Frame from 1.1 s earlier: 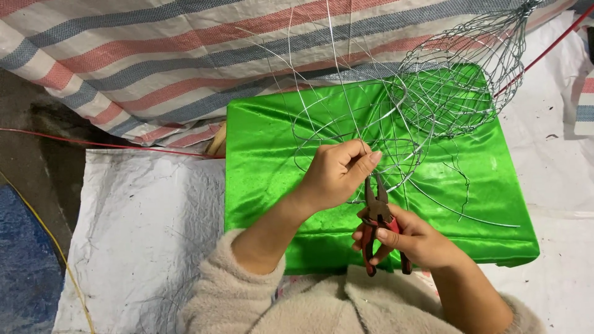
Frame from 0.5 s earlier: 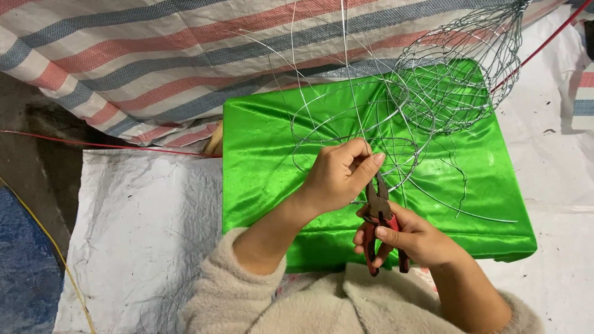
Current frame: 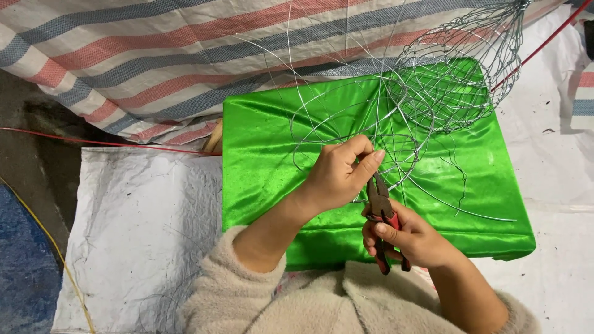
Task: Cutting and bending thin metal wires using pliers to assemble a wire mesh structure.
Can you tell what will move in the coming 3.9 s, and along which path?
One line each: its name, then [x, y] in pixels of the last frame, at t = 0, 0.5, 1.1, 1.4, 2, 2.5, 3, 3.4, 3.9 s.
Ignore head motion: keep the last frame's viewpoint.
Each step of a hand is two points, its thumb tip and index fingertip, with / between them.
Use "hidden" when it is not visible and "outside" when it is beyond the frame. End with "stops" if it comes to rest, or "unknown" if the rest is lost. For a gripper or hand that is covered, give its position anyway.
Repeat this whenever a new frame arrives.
red-handled pliers: [383, 218] [408, 205] [409, 197] [411, 194] [418, 193] [419, 198] [430, 205] [425, 204] [433, 209]
round wire mesh with loose ends: [373, 159] [371, 155] [371, 157] [369, 158] [371, 157] [366, 156] [358, 151] [356, 152] [350, 161]
cut strand of silver wire: hidden hidden hidden hidden hidden hidden [331, 97] [328, 106] [322, 206]
left hand: [379, 156]/[369, 165] [383, 154]/[376, 159] [383, 158]/[378, 167] [381, 159]/[375, 166] [385, 161]/[380, 169] [381, 151]/[374, 159] [351, 156]/[342, 134] [348, 165]/[345, 161] [320, 203]/[314, 194]
right hand: [377, 227]/[365, 215] [404, 221]/[403, 192] [397, 197]/[399, 169] [399, 193]/[404, 165] [402, 187]/[416, 178] [412, 198]/[412, 185] [420, 215]/[424, 190] [407, 200]/[413, 173] [389, 207]/[384, 196]

